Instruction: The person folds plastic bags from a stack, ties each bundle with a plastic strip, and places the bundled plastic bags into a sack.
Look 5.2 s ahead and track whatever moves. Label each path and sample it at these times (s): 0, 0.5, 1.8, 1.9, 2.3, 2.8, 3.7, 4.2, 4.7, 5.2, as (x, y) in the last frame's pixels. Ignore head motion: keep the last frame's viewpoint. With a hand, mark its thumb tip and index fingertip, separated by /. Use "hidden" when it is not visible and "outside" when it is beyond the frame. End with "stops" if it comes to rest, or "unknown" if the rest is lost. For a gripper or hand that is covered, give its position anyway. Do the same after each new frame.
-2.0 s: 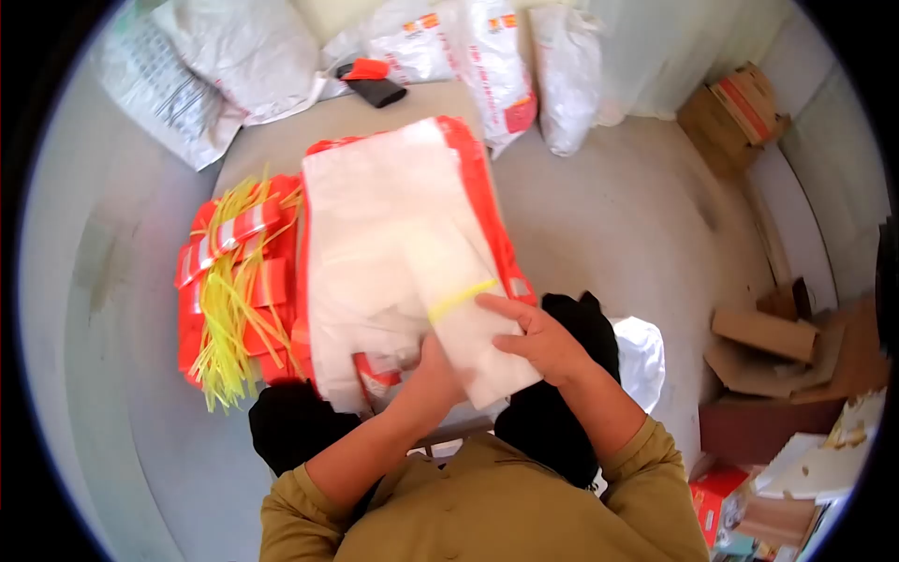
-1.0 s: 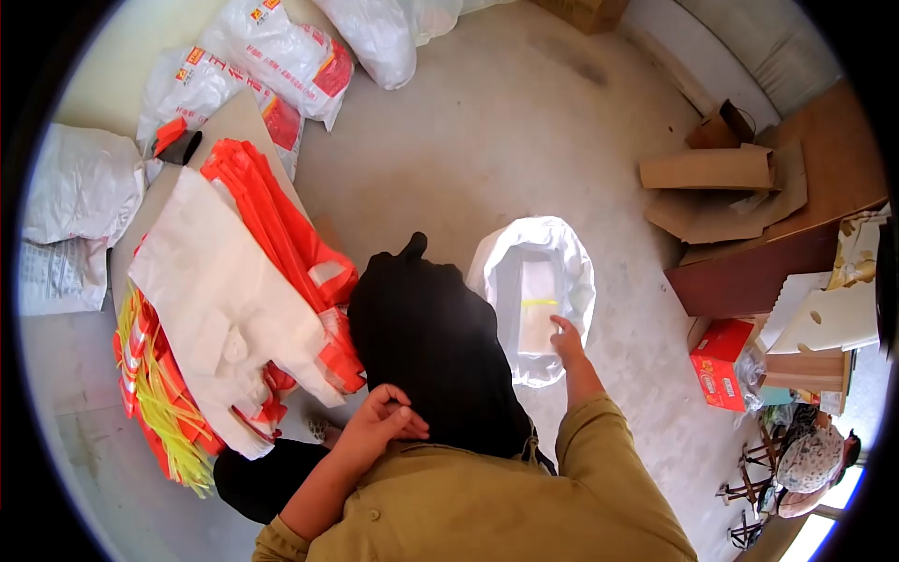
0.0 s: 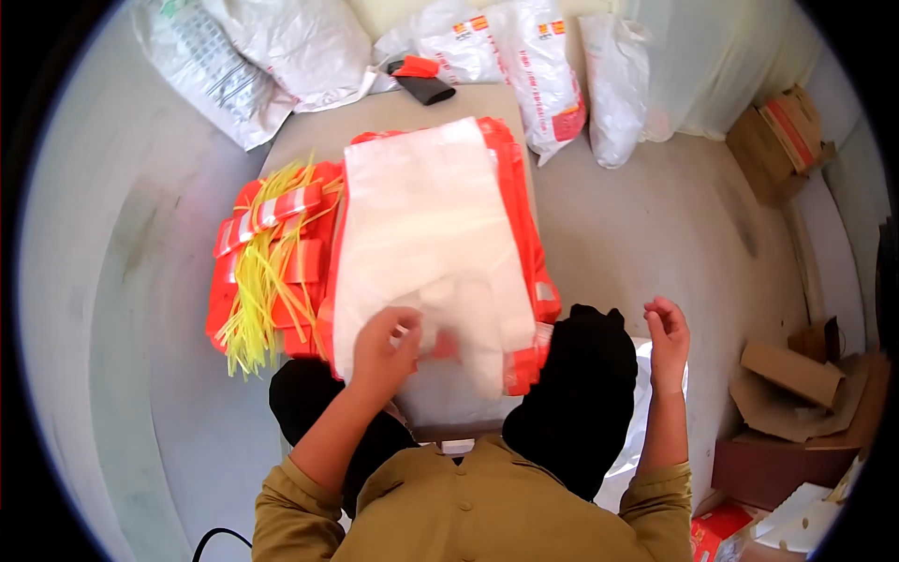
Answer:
left hand: (419, 335)/(417, 318) (378, 291)/(376, 256) (348, 315)/(352, 300) (355, 310)/(357, 296) (411, 284)/(416, 269) (407, 280)/(421, 241) (410, 299)/(410, 286) (408, 286)/(410, 281) (403, 280)/(410, 275) (402, 283)/(410, 278)
right hand: (651, 312)/(652, 298) (432, 270)/(424, 237) (436, 305)/(416, 300) (435, 308)/(415, 304) (429, 313)/(418, 307) (421, 300)/(410, 285) (435, 265)/(424, 258) (495, 233)/(493, 226) (507, 238)/(503, 222) (494, 290)/(479, 278)

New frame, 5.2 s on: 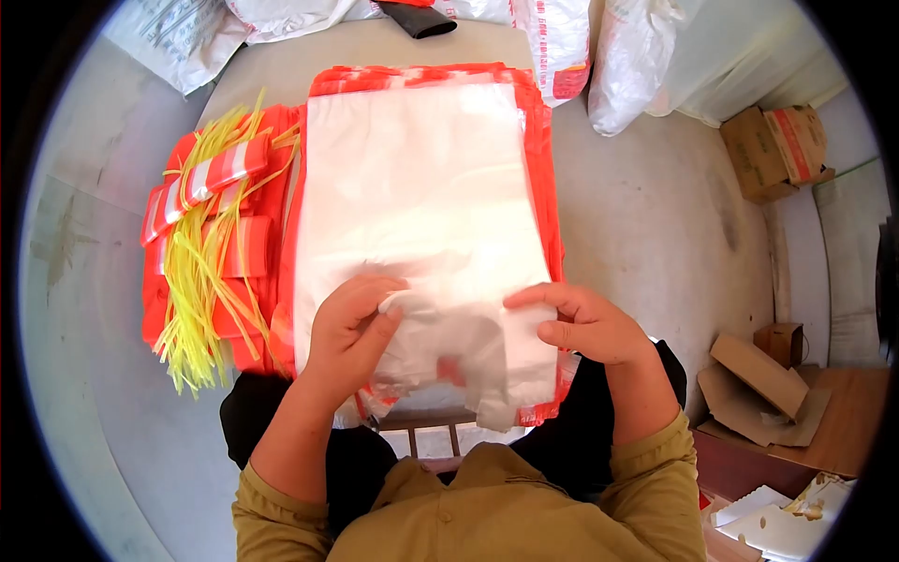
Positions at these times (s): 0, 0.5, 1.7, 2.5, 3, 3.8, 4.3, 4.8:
batch of white plastic bags: (419, 218) (422, 221) (404, 219) (406, 210) (406, 210) (400, 203) (394, 201) (390, 243)
left hand: (396, 310)/(406, 300) (413, 347)/(418, 336) (408, 356)/(413, 347) (393, 354)/(410, 342) (407, 329)/(404, 323) (385, 322)/(397, 302) (351, 303)/(353, 278) (341, 350)/(346, 320)
right hand: (534, 333)/(506, 306) (530, 363)/(503, 348) (460, 313)/(440, 319) (430, 301)/(413, 278) (425, 303)/(410, 290) (449, 314)/(431, 301) (463, 280)/(444, 266) (463, 320)/(450, 308)

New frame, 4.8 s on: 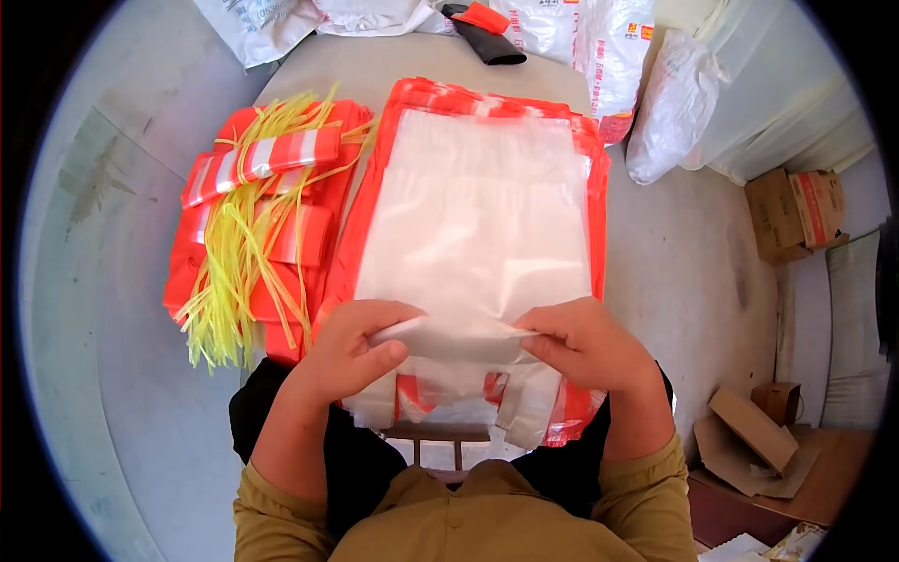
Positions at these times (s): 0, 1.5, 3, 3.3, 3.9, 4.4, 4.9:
batch of white plastic bags: (475, 260) (485, 262) (493, 286) (497, 301) (485, 271) (487, 276) (486, 279)
left hand: (413, 352)/(419, 324) (390, 343)/(395, 290) (389, 320)/(401, 301) (381, 303)/(390, 304) (389, 265)/(370, 225) (382, 264)/(373, 233) (379, 262)/(378, 233)
right hand: (528, 340)/(517, 327) (573, 332)/(565, 301) (607, 310)/(593, 293) (605, 294)/(601, 282) (578, 246)/(574, 239) (579, 282)/(585, 241) (575, 270)/(572, 247)

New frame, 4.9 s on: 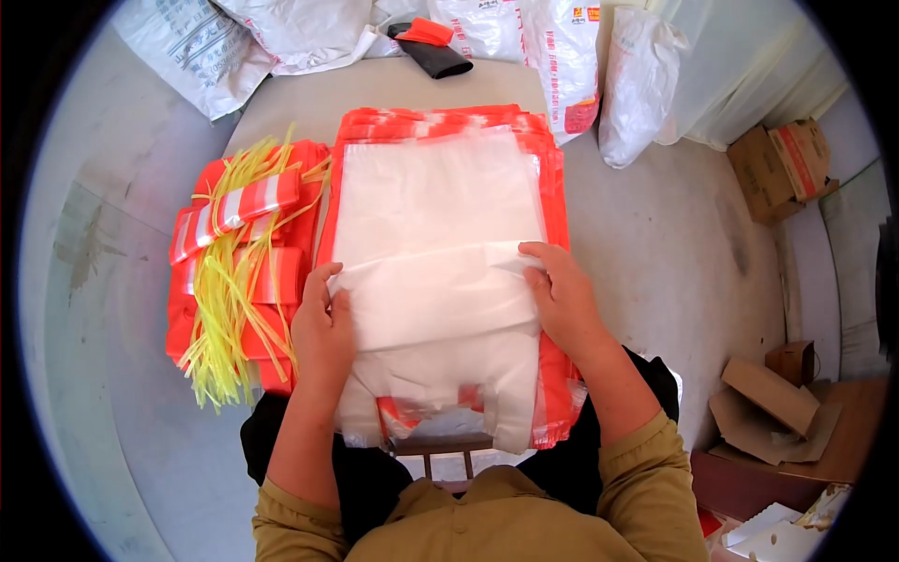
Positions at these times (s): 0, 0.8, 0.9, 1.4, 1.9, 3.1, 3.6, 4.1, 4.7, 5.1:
batch of white plastic bags: (441, 295) (430, 299) (430, 299) (432, 289) (441, 293) (425, 288) (429, 285) (424, 286) (432, 277) (425, 274)
left hand: (341, 294)/(336, 267) (396, 344)/(405, 292) (392, 342)/(404, 293) (375, 320)/(387, 289) (409, 350)/(398, 295) (433, 400)/(419, 314) (434, 390)/(423, 317) (406, 374)/(413, 321) (396, 371)/(419, 321) (402, 364)/(423, 322)
right hand: (531, 272)/(526, 249) (479, 326)/(455, 284) (479, 315)/(456, 282) (505, 279)/(498, 258) (511, 236)/(505, 216) (506, 255)/(512, 228) (503, 309)/(493, 256) (444, 363)/(420, 348) (459, 321)/(445, 307) (445, 279)/(406, 249)

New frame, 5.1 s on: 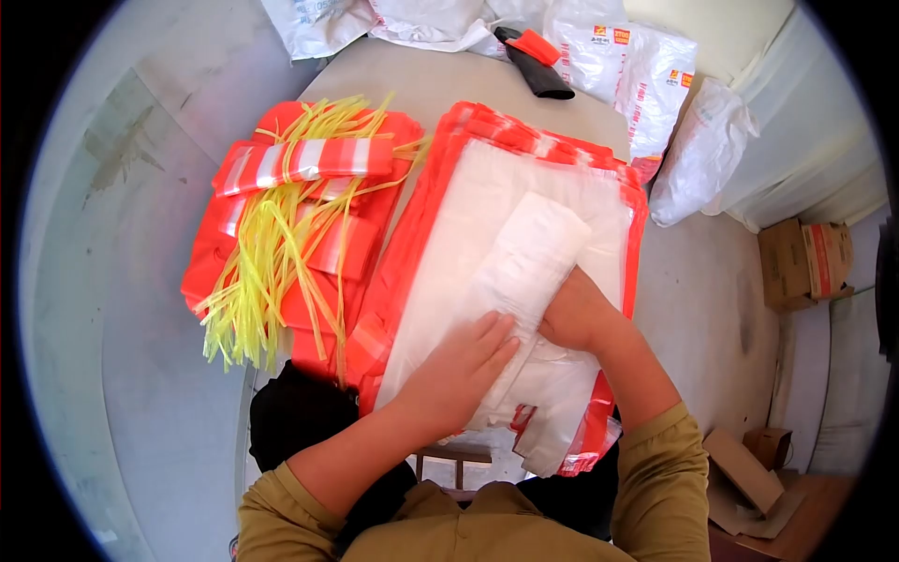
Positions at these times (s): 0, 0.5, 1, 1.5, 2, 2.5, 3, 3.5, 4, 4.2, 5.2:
batch of white plastic bags: (523, 292) (521, 291) (514, 300) (512, 316) (495, 309) (515, 298) (542, 309) (503, 336) (497, 317) (499, 317) (495, 328)
yellow plastic strip: hidden hidden hidden hidden hidden hidden (361, 236) (438, 244) (551, 340) (554, 327) (548, 331)
left hand: (477, 375)/(514, 339) (489, 391)/(513, 344) (502, 411)/(513, 347) (466, 358)/(475, 319) (457, 365)/(465, 329) (377, 301)/(362, 269) (359, 276)/(373, 271) (480, 303)/(499, 295) (486, 331)/(468, 271) (480, 325)/(468, 265) (425, 320)/(429, 296)
right hand: (535, 301)/(506, 262) (599, 249)/(609, 201) (526, 269)/(527, 223) (560, 304)/(572, 261) (520, 309)/(572, 241) (526, 320)/(566, 248) (562, 313)/(547, 271) (538, 324)/(523, 288) (576, 338)/(574, 329) (583, 333)/(582, 325) (574, 340)/(574, 339)

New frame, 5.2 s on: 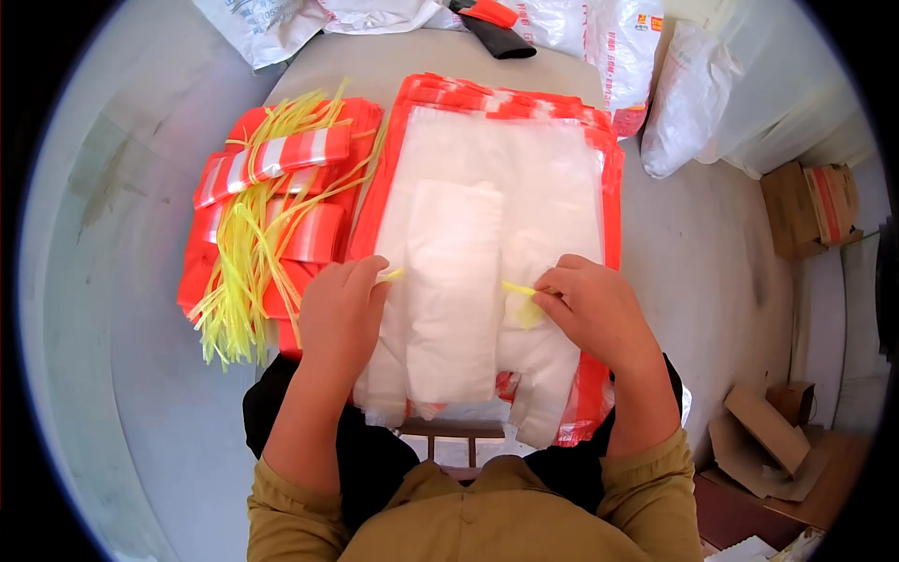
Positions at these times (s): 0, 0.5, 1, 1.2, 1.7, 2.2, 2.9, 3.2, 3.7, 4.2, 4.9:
batch of white plastic bags: (454, 291) (454, 291) (454, 291) (454, 291) (454, 291) (454, 291) (454, 291) (454, 291) (478, 274) (478, 282) (477, 285)
yellow plastic strip: (514, 288) (514, 284) (515, 279) (522, 276) (537, 294) (545, 262) (519, 223) (462, 248) (440, 267) (486, 284) (469, 278)
left hand: (385, 291)/(384, 266) (416, 371)/(400, 308) (435, 404)/(456, 351) (444, 398)/(466, 342) (450, 389)/(479, 324) (452, 375)/(478, 315) (464, 368)/(442, 289) (454, 373)/(458, 286) (498, 370)/(528, 313) (455, 285)/(460, 264) (465, 282)/(463, 271)
right hand: (545, 296)/(547, 295) (550, 282)/(547, 272) (549, 285)/(545, 275) (554, 286)/(555, 275) (567, 303)/(572, 310) (598, 233)/(586, 260) (532, 278)/(518, 251) (497, 296)/(484, 269) (486, 295)/(470, 280) (474, 290)/(472, 276) (489, 279)/(476, 257)

